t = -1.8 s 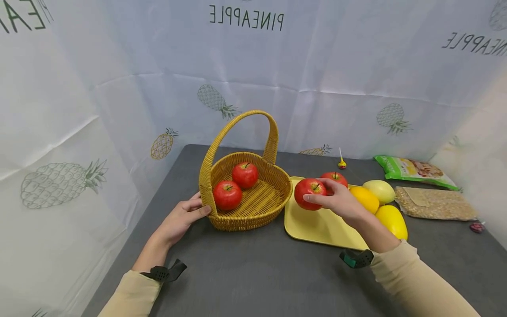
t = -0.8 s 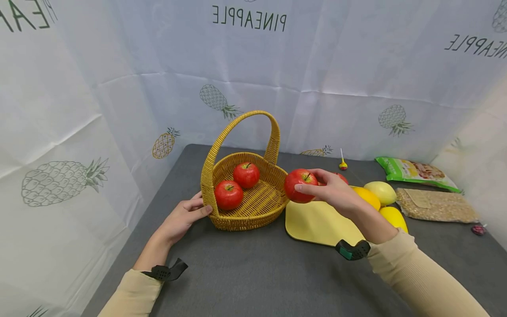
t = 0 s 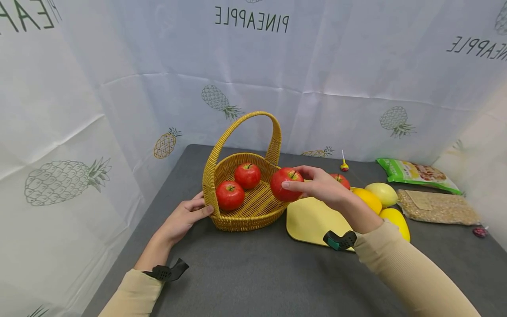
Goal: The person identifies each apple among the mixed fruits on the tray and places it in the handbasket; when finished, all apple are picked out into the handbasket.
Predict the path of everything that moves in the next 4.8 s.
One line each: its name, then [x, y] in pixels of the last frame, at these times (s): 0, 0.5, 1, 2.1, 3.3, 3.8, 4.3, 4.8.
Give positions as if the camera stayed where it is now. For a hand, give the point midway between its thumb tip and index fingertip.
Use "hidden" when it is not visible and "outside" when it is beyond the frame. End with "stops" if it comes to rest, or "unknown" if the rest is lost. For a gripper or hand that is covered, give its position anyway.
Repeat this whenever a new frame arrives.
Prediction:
red apple: [287, 185] [281, 186] [275, 189] [265, 197] [256, 203] [253, 205] [249, 205] [246, 206]
right hand: [286, 179] [280, 181] [275, 183] [261, 193] [251, 199] [248, 201] [244, 204] [243, 205]

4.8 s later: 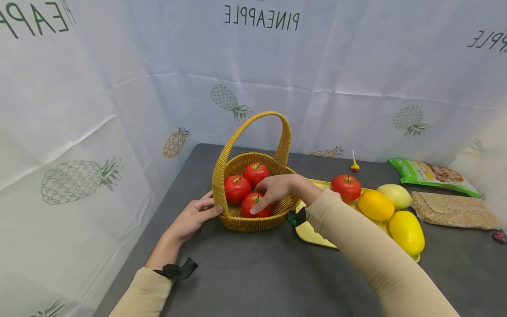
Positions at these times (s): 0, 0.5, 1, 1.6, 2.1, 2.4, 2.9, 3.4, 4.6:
right hand: [252, 205] [257, 201] [269, 195] [287, 195] [301, 197] [310, 191] [320, 189] [335, 183] [345, 179]

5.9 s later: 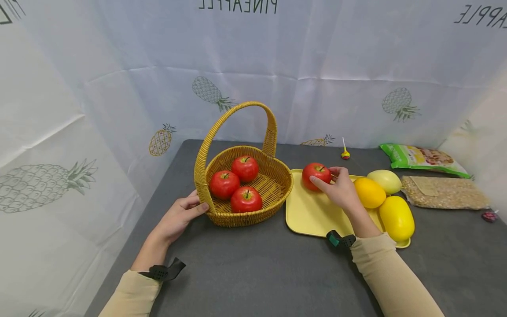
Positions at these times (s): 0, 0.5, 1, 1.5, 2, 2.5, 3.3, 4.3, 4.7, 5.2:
red apple: [316, 177] [315, 181] [314, 184] [315, 184] [316, 178] [312, 172] [301, 165] [283, 168] [273, 174] [266, 178]
right hand: [324, 173] [321, 175] [315, 181] [317, 180] [318, 177] [314, 170] [303, 161] [285, 165] [276, 170] [270, 176]

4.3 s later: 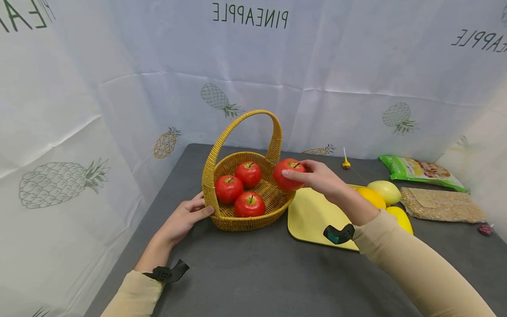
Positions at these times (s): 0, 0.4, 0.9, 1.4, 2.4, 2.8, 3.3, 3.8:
red apple: [290, 174] [281, 180] [275, 183] [271, 185] [269, 186] stops
right hand: [290, 171] [281, 176] [275, 181] [270, 183] [266, 181] stops

